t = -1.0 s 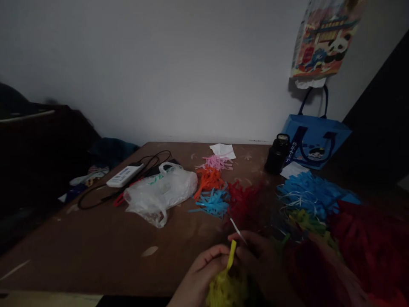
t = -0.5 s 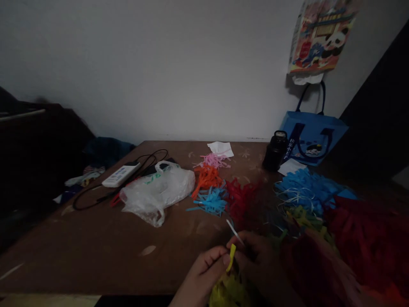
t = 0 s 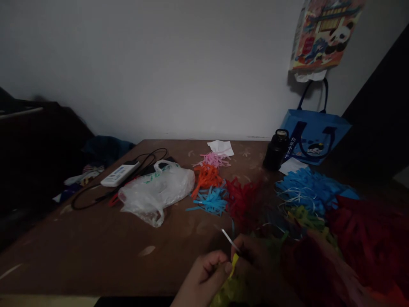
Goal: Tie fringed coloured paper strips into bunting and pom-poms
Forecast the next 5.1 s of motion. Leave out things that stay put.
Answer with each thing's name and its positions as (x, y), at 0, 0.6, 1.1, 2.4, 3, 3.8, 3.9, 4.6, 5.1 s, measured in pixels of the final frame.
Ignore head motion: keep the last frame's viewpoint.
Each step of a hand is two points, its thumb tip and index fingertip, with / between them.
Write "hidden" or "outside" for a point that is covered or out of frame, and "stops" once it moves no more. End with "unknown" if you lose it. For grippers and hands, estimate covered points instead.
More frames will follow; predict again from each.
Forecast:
yellow fringed paper strip: (230, 288) (223, 277) (225, 282) (226, 279) (226, 281) stops
white string: (230, 240) (231, 246) hidden hidden hidden hidden hidden (231, 255) (232, 252)
left hand: (234, 262)/(225, 283) (219, 244)/(219, 259) (229, 253)/(227, 268) (226, 253)/(223, 270) (226, 255)/(225, 273) (223, 255)/(221, 272) stops
right hand: (235, 264)/(233, 263) (242, 244)/(240, 263) (230, 249)/(227, 249) (235, 249)/(231, 261) (234, 251)/(232, 262) (233, 264)/(229, 267) (235, 259)/(234, 266) (240, 253)/(241, 266) (239, 250)/(239, 237)

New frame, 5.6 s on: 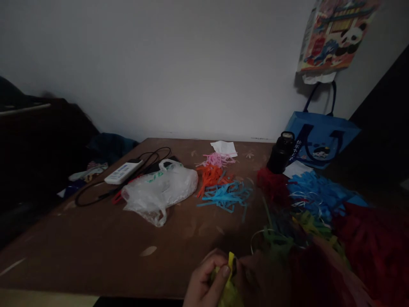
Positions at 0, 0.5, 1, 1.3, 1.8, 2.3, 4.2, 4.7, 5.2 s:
yellow fringed paper strip: (229, 288) (228, 288) (229, 290) (232, 289) (230, 287) (233, 290) (253, 236) stops
red fringed paper strip: (273, 186) (273, 186) (273, 186) (273, 186) (273, 186) (273, 186) (273, 186) (265, 172) (238, 273)
left hand: (229, 265)/(228, 281) (227, 264)/(227, 279) (229, 267)/(225, 285) (229, 269)/(227, 285) (228, 266)/(226, 284) (228, 273)/(224, 290) (265, 196)/(276, 197) (263, 163)/(269, 166) (242, 258)/(247, 261)
right hand: (238, 258)/(237, 242) (235, 260)/(236, 262) (239, 260)/(239, 267) (236, 265)/(231, 266) (237, 264)/(235, 271) (244, 266)/(242, 275) unknown

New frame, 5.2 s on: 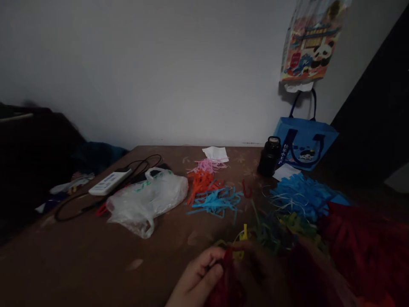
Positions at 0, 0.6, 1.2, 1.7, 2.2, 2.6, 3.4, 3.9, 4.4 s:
red fringed paper strip: (225, 281) (224, 295) (227, 298) (217, 291) (217, 296) (221, 297) (216, 282) (217, 286) (217, 290)
white string: hidden (234, 267) (233, 264) (226, 268) (224, 270) (224, 283) (226, 263) (219, 264) (221, 273)
left hand: (224, 265)/(231, 268) (218, 278)/(225, 278) (222, 279)/(231, 277) (218, 281)/(221, 279) (217, 273)/(216, 281) (212, 272)/(214, 282) (202, 261)/(203, 274) (201, 267)/(202, 280) (209, 274)/(209, 283)

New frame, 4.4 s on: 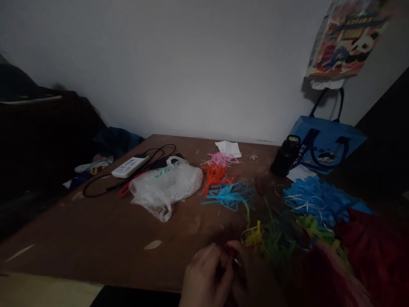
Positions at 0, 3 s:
yellow fringed paper strip: (255, 236) (281, 218)
red fringed paper strip: (230, 277) (261, 190)
white string: (237, 262) (261, 230)
left hand: (226, 261)/(227, 270) (262, 200)/(267, 204)
right hand: (228, 261)/(230, 245) (289, 231)/(287, 215)

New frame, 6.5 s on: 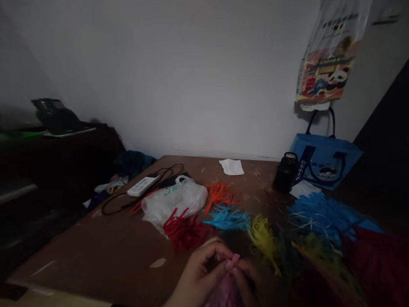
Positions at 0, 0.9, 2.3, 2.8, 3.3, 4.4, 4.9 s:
red fringed paper strip: (186, 231) (186, 231) (186, 231) (186, 231) (186, 231) (221, 202) (210, 232)
pink fringed paper strip: (226, 287) outside outside outside outside (250, 301) (249, 302)
white string: hidden (243, 283) hidden (240, 281) (228, 283) (242, 271) (253, 252)
left hand: (232, 259)/(231, 262) (233, 288)/(230, 294) (223, 300)/(229, 285) (229, 287)/(236, 291) (236, 299)/(240, 298) (227, 206)/(228, 202) (200, 225)/(198, 219)
right hand: (234, 268)/(227, 276) (240, 291)/(230, 288) (239, 281)/(233, 284) (253, 294)/(248, 304) (238, 290)/(235, 282) (246, 279)/(241, 272) (250, 260)/(244, 259)

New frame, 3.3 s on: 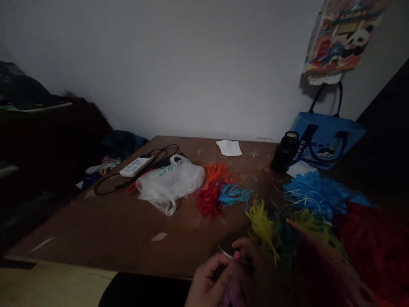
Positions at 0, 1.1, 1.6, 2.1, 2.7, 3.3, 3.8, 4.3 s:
red fringed paper strip: (210, 200) (219, 181) (208, 209) (224, 240) (222, 244) (225, 275) (222, 273) (222, 271)
pink fringed paper strip: (233, 287) (247, 266) (247, 267) (241, 285) (241, 287) hidden hidden hidden
white string: (227, 253) (240, 243) (251, 227) (240, 234) (237, 250) (231, 261) (234, 246) (231, 248)
left hand: (234, 266)/(238, 265) (225, 185)/(227, 181) (197, 203)/(195, 197) (212, 238)/(211, 229) (208, 251)/(204, 248) (229, 268)/(232, 257) (223, 252)/(222, 254) (224, 254)/(219, 252)
right hand: (236, 258)/(233, 252) (244, 249)/(239, 244) (248, 233)/(241, 232) (238, 246)/(240, 244) (241, 243)/(239, 242) (239, 260)/(232, 256) (247, 253)/(244, 262) (242, 259)/(241, 267)

